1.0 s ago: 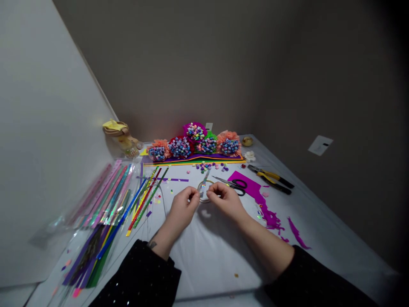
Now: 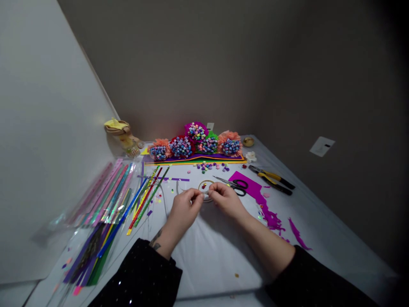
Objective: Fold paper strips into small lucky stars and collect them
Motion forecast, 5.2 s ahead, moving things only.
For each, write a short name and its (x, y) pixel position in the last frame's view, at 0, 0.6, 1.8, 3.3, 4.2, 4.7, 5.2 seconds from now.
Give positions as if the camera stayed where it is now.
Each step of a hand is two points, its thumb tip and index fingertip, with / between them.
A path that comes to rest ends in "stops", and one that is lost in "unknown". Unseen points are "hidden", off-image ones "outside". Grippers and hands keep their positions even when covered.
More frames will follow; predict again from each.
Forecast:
holographic silver paper strip: (206, 195) (205, 194) (188, 187) (203, 223) (181, 242) (203, 196) (204, 198)

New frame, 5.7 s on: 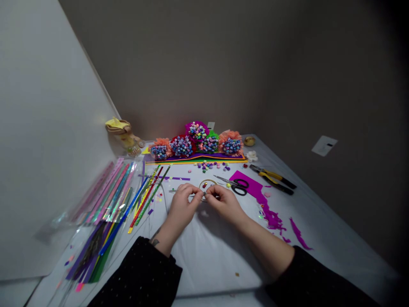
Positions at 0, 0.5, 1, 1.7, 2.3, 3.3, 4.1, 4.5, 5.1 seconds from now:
holographic silver paper strip: (203, 195) (204, 196) (203, 195) (207, 190) (206, 196) (216, 204) (223, 215) (198, 190) (182, 194)

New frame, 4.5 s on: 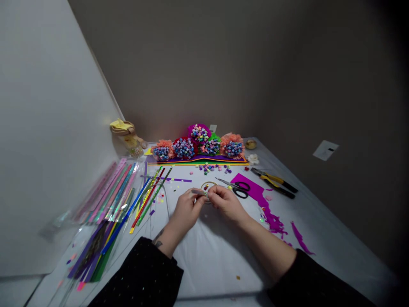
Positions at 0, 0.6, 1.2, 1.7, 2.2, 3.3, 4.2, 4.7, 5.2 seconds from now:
holographic silver paper strip: (200, 192) (185, 195) (187, 200) (198, 185) (207, 199) (205, 194) (193, 188) stops
left hand: (205, 197)/(207, 200) (204, 194)/(204, 201) (204, 195)/(205, 200) (205, 197)/(206, 199) (203, 199)/(207, 201) (204, 196)/(205, 199) (203, 194)/(199, 201) stops

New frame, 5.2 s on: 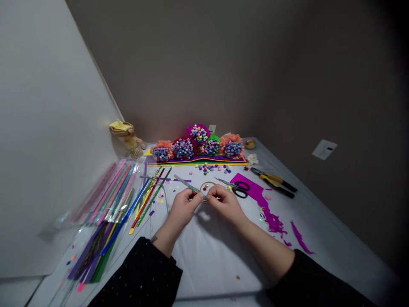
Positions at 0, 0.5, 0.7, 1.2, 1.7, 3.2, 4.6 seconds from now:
holographic silver paper strip: (193, 188) (202, 188) (203, 191) (206, 195) (213, 204) (193, 191) (207, 198)
right hand: (208, 196)/(210, 201) (212, 194)/(212, 198) (211, 196)/(212, 201) (213, 190)/(211, 196) (204, 197)/(205, 197) (206, 196)/(203, 196) (211, 197)/(208, 196)

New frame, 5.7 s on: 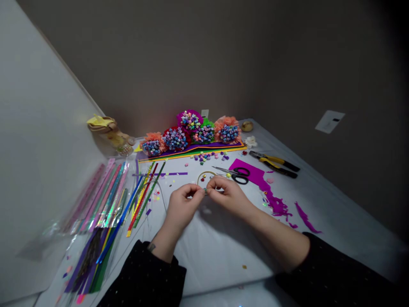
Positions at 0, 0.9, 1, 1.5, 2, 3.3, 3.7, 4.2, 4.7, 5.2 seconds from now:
right hand: (208, 190)/(209, 194) (204, 195)/(206, 193) (203, 196)/(205, 191) (207, 193)/(209, 196) (207, 196)/(204, 194) (209, 191)/(209, 195) stops

